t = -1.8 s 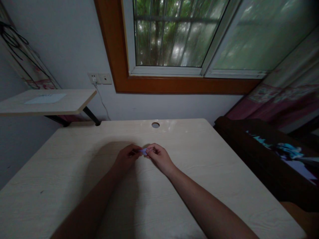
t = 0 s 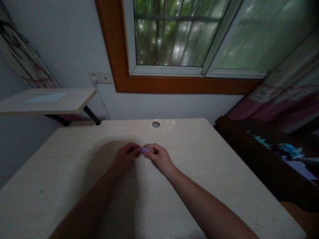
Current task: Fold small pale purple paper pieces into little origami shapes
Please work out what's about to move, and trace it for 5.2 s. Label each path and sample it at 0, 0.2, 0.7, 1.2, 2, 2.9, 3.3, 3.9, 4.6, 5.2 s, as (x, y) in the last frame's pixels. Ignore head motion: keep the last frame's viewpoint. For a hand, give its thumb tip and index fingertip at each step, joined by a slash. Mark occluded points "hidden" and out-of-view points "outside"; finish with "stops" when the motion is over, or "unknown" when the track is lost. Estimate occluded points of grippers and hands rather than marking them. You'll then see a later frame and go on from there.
left hand: (139, 149)/(140, 149) (139, 149)/(140, 150) (138, 149)/(140, 152) (139, 150)/(139, 149) (139, 151)/(140, 151) stops

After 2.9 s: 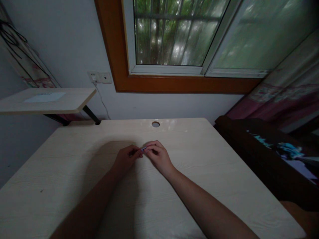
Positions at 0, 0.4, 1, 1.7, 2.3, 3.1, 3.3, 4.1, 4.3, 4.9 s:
small pale purple folded paper: (143, 150) (144, 151) (145, 151) (143, 152) (143, 152) (142, 153) (141, 154) (139, 156) (140, 156) (141, 151)
right hand: (146, 150)/(144, 151) (146, 152)/(145, 152) (146, 153)/(145, 152) (146, 153)/(144, 154) (146, 154)/(145, 154) (143, 159)/(142, 157) (143, 160)/(141, 157) (142, 162)/(140, 159) (143, 161)/(141, 158) (145, 155)/(144, 148)

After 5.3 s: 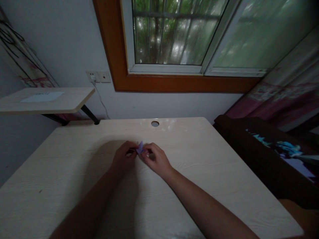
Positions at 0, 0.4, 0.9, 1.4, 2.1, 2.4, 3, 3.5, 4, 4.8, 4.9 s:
left hand: (136, 152)/(138, 149) (136, 152)/(140, 150) (137, 152)/(140, 150) (138, 154)/(143, 150) (139, 154)/(142, 152) (141, 154)/(143, 151) (140, 153)/(139, 144) (142, 154)/(141, 148) stops

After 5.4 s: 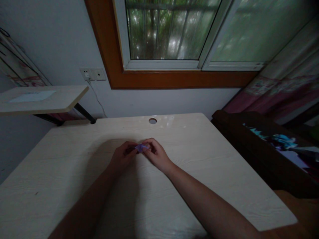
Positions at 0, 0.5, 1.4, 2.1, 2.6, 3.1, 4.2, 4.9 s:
right hand: (144, 149)/(143, 144) (144, 150)/(143, 146) (145, 148)/(142, 147) (143, 150)/(143, 147) (142, 152)/(142, 148) (143, 151)/(142, 150) stops

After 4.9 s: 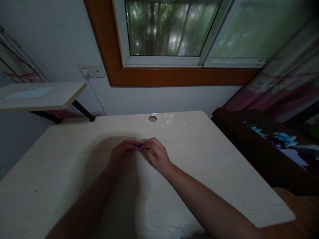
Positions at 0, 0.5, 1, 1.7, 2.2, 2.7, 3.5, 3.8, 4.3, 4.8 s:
right hand: (144, 150)/(141, 149) (143, 150)/(141, 149) (142, 150)/(141, 148) (143, 150)/(141, 148) (142, 150)/(142, 145) (143, 149)/(142, 145) (144, 147)/(143, 145) (145, 145)/(144, 142) (142, 148)/(142, 143) (142, 150)/(141, 144)

